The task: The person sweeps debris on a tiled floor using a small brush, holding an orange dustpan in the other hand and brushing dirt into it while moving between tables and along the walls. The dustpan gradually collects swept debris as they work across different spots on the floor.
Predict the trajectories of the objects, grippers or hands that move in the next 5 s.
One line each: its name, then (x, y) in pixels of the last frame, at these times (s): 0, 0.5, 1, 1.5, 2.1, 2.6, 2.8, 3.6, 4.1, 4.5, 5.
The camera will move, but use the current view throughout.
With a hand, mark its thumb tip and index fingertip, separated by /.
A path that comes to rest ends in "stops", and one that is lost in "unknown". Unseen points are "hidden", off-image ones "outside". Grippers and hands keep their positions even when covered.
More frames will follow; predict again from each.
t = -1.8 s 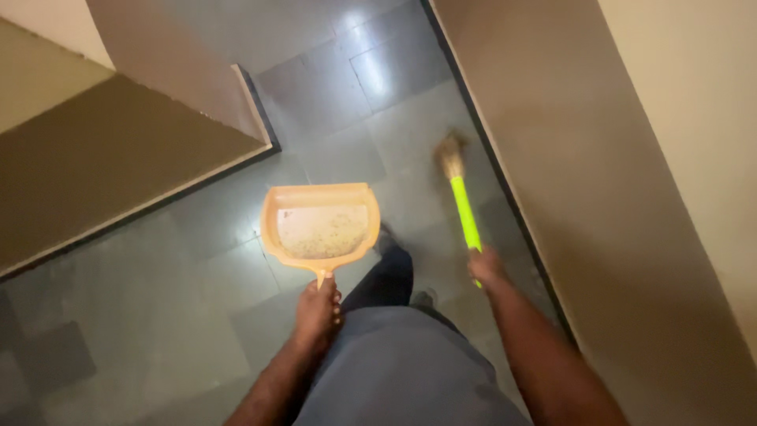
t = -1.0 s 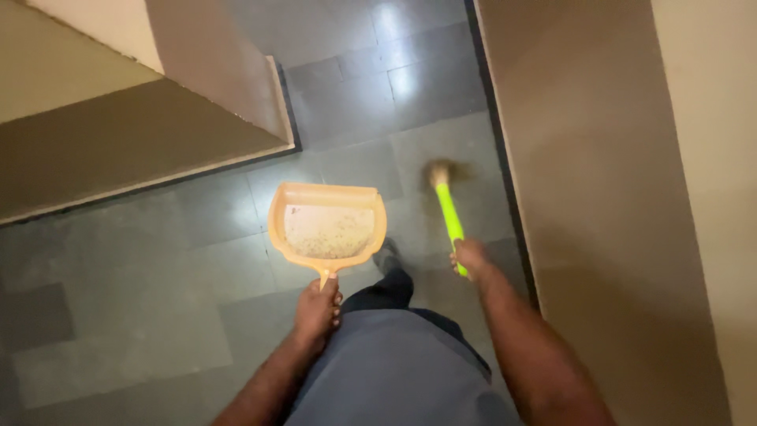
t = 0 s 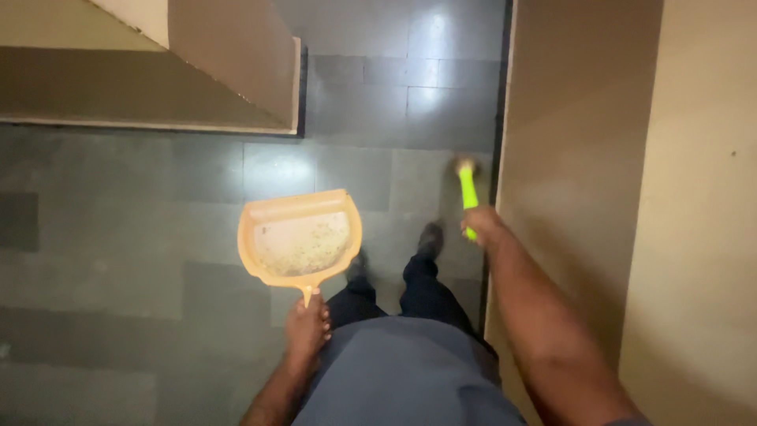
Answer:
orange plastic dustpan: (300, 240) (332, 265) (320, 322) outside outside outside outside (317, 240) (318, 146) (324, 89) (297, 75)
broom with lime green handle: (468, 195) (464, 243) (445, 169) (418, 321) (376, 375) (438, 259) (428, 250) (446, 206) (504, 125) (484, 254) (471, 48)
left hand: (315, 291)/(321, 308) (360, 311)/(370, 325) (362, 360)/(375, 369) outside outside outside outside (352, 285)/(362, 297) (336, 199)/(343, 215) (326, 143)/(327, 163) (298, 128)/(298, 149)
right hand: (459, 214)/(459, 216) (465, 255)/(463, 263) (458, 221)/(471, 203) (462, 323)/(466, 322) (430, 374)/(427, 364) (455, 281)/(459, 283) (489, 279)/(485, 266) (493, 243)/(498, 230) (509, 180)/(529, 165) (480, 276)/(482, 289) (461, 95)/(462, 102)

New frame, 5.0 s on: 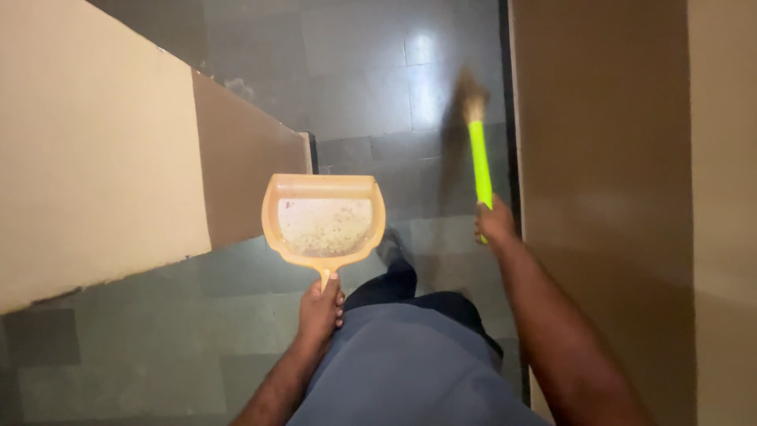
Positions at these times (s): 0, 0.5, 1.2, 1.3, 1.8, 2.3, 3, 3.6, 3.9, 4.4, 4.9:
orange plastic dustpan: (324, 222) (323, 217) (320, 219) (321, 221) (361, 233) (378, 306) (367, 256) (353, 222) (348, 202) (354, 142) (336, 135)
broom with lime green handle: (479, 154) (456, 250) (439, 232) (450, 217) (440, 194) (405, 113) (454, 139) (476, 163) (527, 72) (547, 252) (484, 232)
left hand: (334, 274)/(338, 293) (334, 266)/(338, 284) (344, 265)/(353, 284) (353, 265)/(364, 282) (405, 269)/(417, 278) (431, 324)/(447, 329) (420, 291)/(433, 302) (400, 261)/(416, 275) (388, 245)/(400, 258) (360, 202)/(362, 219) (332, 193)/(330, 213)
right hand: (478, 200)/(478, 202) (457, 269)/(457, 276) (478, 251)/(478, 232) (483, 235)/(487, 226) (486, 206)/(481, 203) (428, 136)/(431, 133) (479, 163)/(482, 166) (513, 162)/(514, 173) (547, 105)/(551, 105) (559, 323)/(565, 337) (483, 267)/(482, 287)

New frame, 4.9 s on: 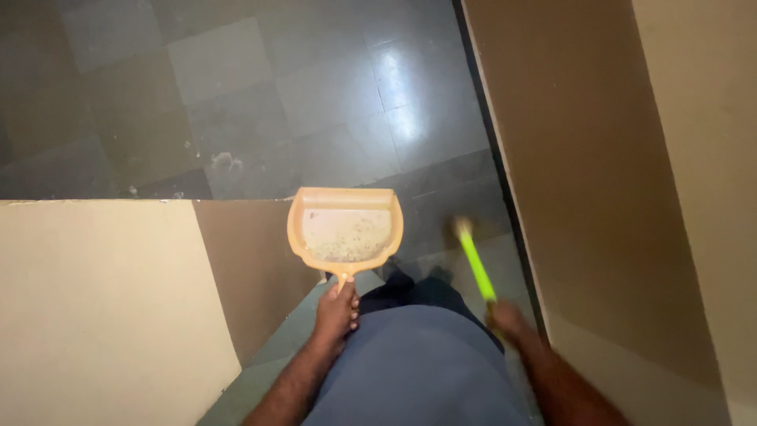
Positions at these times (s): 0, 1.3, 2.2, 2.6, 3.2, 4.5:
orange plastic dustpan: (345, 231) (363, 184) (361, 233) (343, 227) (279, 184) (314, 147)
broom with lime green handle: (478, 270) (447, 159) (392, 175) (371, 144) (330, 114) (442, 113)
left hand: (351, 278)/(353, 294) (390, 221)/(399, 234) (401, 257)/(417, 265) (391, 248)/(407, 253) (320, 213)/(334, 224) (348, 187)/(358, 199)
right hand: (483, 300)/(485, 317) (509, 186)/(516, 196) (418, 178)/(426, 185) (423, 161)/(419, 150) (359, 150)/(360, 125) (460, 132)/(464, 139)

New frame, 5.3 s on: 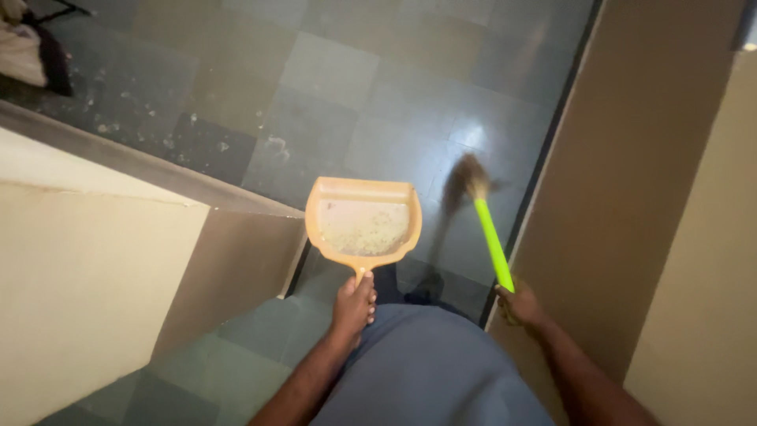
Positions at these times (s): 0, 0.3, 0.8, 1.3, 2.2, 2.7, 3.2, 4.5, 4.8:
orange plastic dustpan: (363, 225) (359, 210) (305, 174) (298, 165) (307, 94) (282, 64) (231, 34) (218, 3) outside
broom with lime green handle: (490, 232) (427, 247) (471, 160) (372, 190) (374, 88) (379, 40) (366, 41) outside outside
left hand: (370, 273)/(372, 288) (367, 261)/(369, 276) (322, 217)/(327, 231) (313, 210)/(319, 224) (328, 130)/(336, 145) (306, 99)/(314, 113) (250, 69)/(258, 83) (226, 38)/(232, 51) outside
right hand: (496, 287)/(497, 288) (447, 267)/(448, 273) (467, 203)/(474, 207) (391, 198)/(391, 199) (394, 117)/(395, 119) (402, 87)/(409, 92) (367, 73)/(374, 80) (322, 26)/(333, 24) outside

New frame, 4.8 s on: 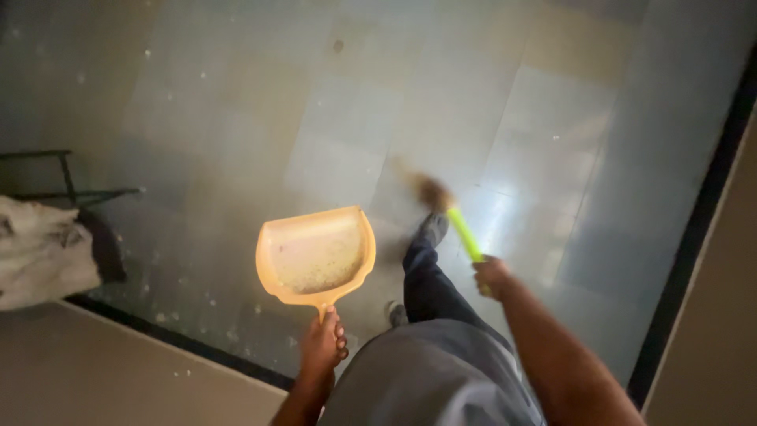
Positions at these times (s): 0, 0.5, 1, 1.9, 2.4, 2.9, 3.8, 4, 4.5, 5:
orange plastic dustpan: (316, 257) (345, 170) (269, 144) (198, 82) (164, 43) outside outside outside outside outside
broom with lime green handle: (458, 224) (442, 214) (435, 132) (339, 39) (296, 22) (245, 10) outside outside outside outside
left hand: (330, 310)/(337, 322) (351, 222)/(355, 238) (296, 188)/(305, 204) (225, 120)/(234, 131) (192, 77)/(203, 86) (160, 10)/(176, 23) outside/(43, 3) outside/(15, 9) outside outside
right hand: (469, 256)/(469, 254) (468, 246)/(475, 236) (460, 174)/(467, 176) (363, 74)/(367, 76) (308, 43)/(314, 48) (264, 6)/(274, 5) outside outside outside outside

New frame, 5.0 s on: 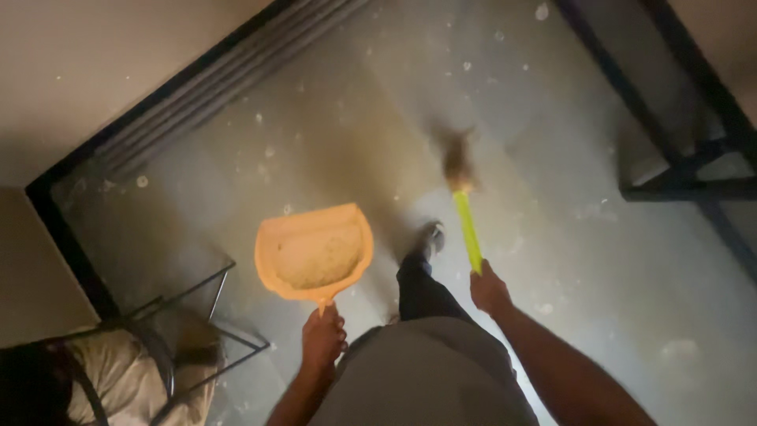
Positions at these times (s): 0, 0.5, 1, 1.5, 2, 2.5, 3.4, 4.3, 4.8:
orange plastic dustpan: (315, 253) (332, 176) (336, 64) (318, 72) (352, 78) (404, 85) (551, 178) outside outside
broom with lime green handle: (465, 215) (469, 189) (404, 137) (454, 30) (519, 171) (510, 116) (481, 253) (554, 293) (559, 306)
left hand: (332, 302)/(338, 315) (343, 231)/(349, 248) (336, 114)/(337, 134) (306, 102)/(301, 123) (326, 108)/(318, 123) (372, 114)/(362, 129) (487, 192)/(470, 185) outside outside
right hand: (470, 267)/(480, 254) (459, 245)/(464, 246) (412, 156)/(423, 144) (436, 62)/(441, 59) (456, 168)/(460, 166) (475, 163)/(475, 163) (451, 297)/(454, 291) (520, 313)/(503, 303) (495, 322)/(497, 329)

